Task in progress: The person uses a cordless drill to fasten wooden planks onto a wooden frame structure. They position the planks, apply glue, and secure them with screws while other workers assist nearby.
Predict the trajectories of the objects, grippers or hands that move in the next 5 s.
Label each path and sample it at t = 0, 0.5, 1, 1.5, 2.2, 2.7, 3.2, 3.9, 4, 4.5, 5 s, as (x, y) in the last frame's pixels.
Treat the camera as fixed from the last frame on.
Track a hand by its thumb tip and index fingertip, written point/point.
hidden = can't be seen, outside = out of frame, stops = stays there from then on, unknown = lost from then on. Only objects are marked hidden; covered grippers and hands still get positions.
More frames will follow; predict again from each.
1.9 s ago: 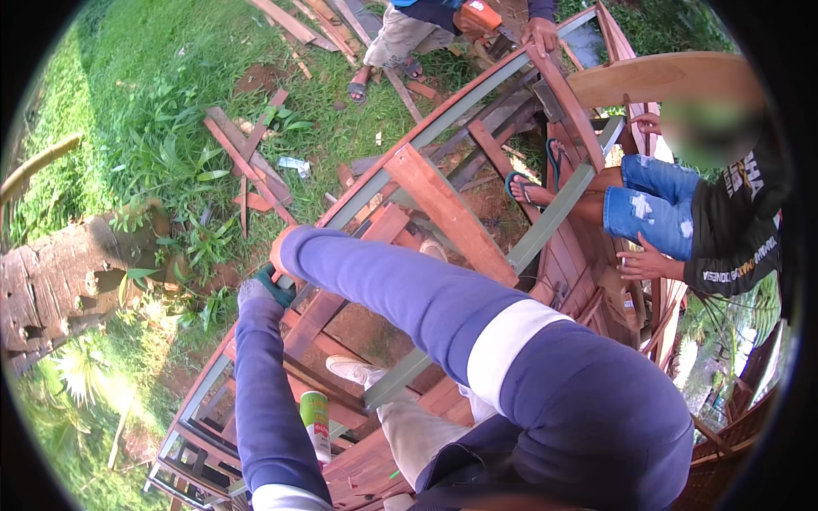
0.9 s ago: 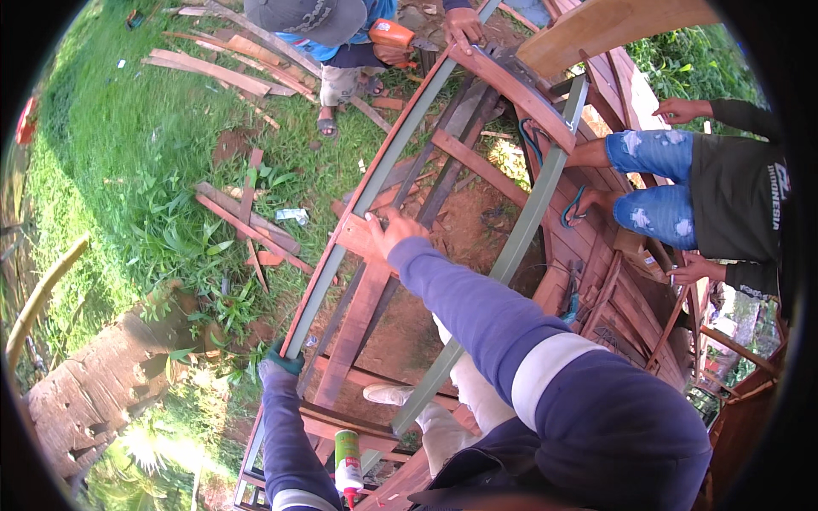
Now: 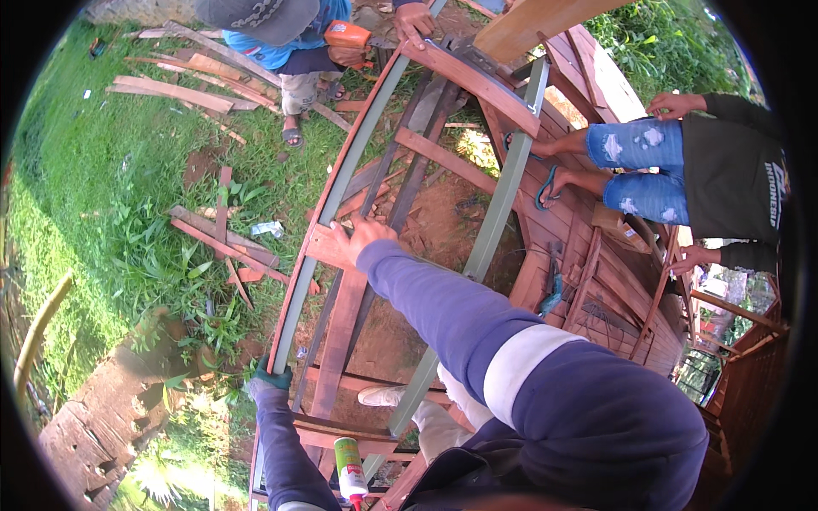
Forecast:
long thin reddish wooden strip: (311, 230) (310, 247) (313, 246) (314, 244) (309, 266) stops

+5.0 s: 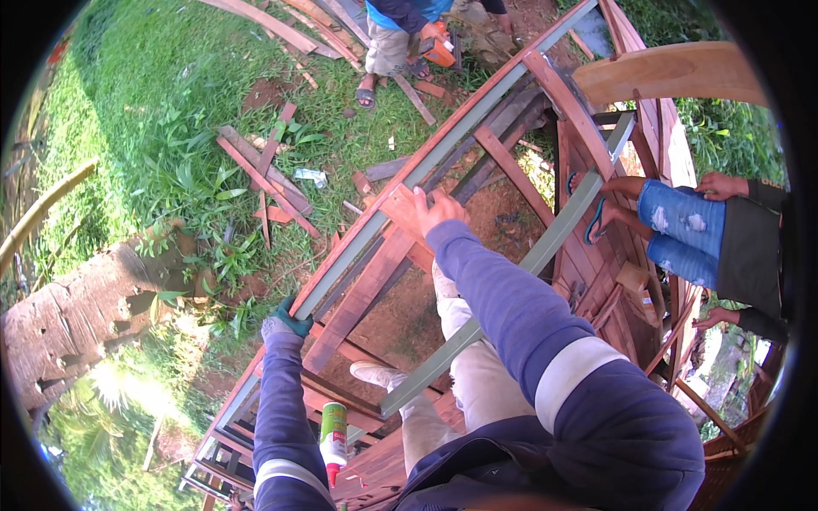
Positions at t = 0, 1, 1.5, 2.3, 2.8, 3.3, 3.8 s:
long thin reddish wooden strip: (358, 220) (338, 253) (338, 251) (335, 249) (333, 249) (334, 250) (324, 264)
right hand: (417, 191)/(432, 199) (421, 186)/(438, 191) (423, 182)/(441, 188) (422, 179)/(443, 182) (407, 204)/(408, 173) (401, 221)/(390, 193) (407, 228)/(405, 203)

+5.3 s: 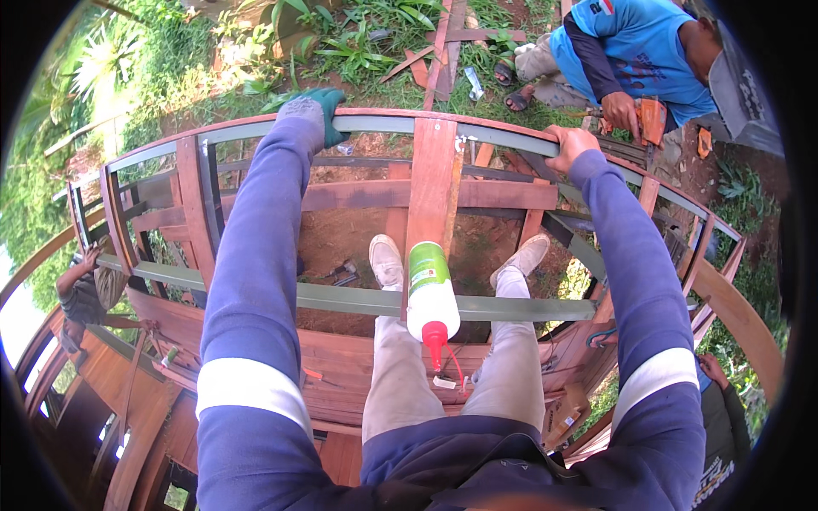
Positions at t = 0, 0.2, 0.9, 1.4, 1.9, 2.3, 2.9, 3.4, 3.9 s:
long thin reddish wooden strip: (422, 114) (427, 115) (449, 119) (446, 122) (442, 124) stops
left hand: (341, 134)/(339, 96) (346, 133)/(339, 112) stops

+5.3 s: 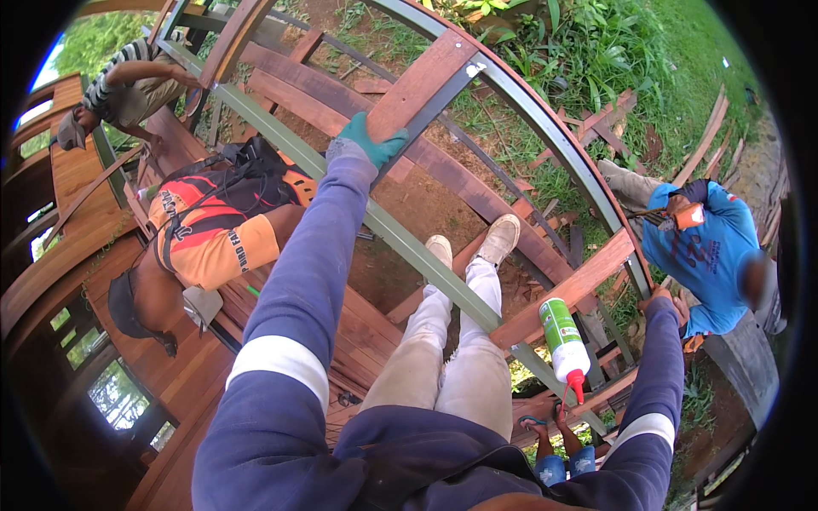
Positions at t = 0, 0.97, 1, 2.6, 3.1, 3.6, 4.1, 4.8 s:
long thin reddish wooden strip: (591, 166) (573, 169) (571, 168) (578, 211) (580, 206) (580, 203) (578, 202) (595, 209)
left hand: (407, 138)/(363, 116) (367, 158)/(343, 121) (359, 153)/(335, 120) (432, 63)/(430, 49) (439, 61)/(437, 49) stops
right hand: (638, 303)/(651, 288) (596, 229)/(606, 213) (594, 228)/(605, 213) (412, 227)/(429, 232) (405, 227)/(409, 234) (405, 223)/(413, 232) (484, 196)/(480, 210) (601, 188)/(572, 197)

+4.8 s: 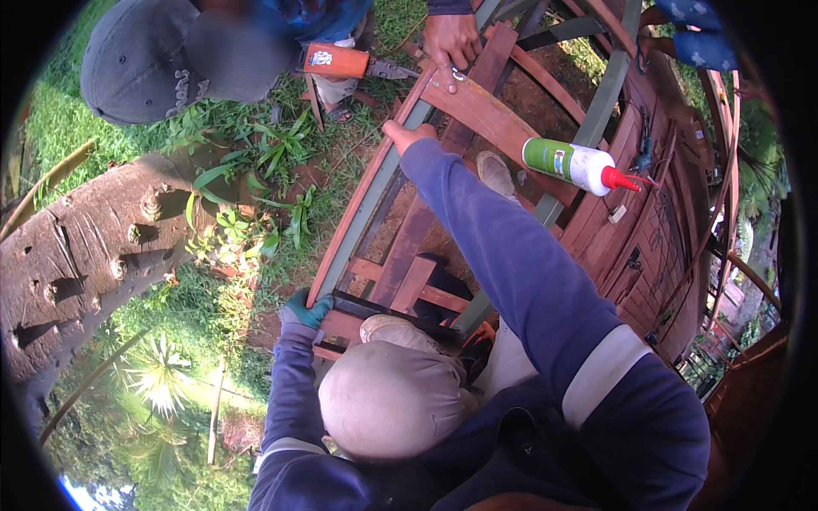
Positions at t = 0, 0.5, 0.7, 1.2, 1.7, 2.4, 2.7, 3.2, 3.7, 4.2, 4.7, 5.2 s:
right hand: (385, 121)/(406, 137) (387, 123)/(415, 135) (386, 123)/(417, 132) (386, 124)/(417, 134) (383, 124)/(414, 135) (386, 124)/(414, 139) (384, 129)/(413, 138) (381, 140)/(408, 149) (395, 134)/(414, 142) stops

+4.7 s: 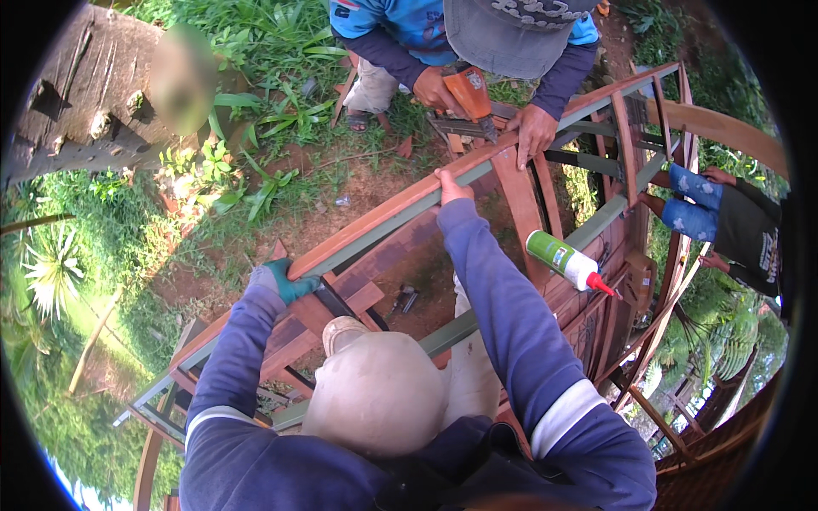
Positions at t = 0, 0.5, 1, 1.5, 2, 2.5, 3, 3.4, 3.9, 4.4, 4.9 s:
right hand: (438, 168)/(441, 181) (437, 168)/(441, 184) (435, 169)/(443, 187) (437, 169)/(444, 187) (436, 169)/(441, 185) (416, 179)/(420, 192) stops

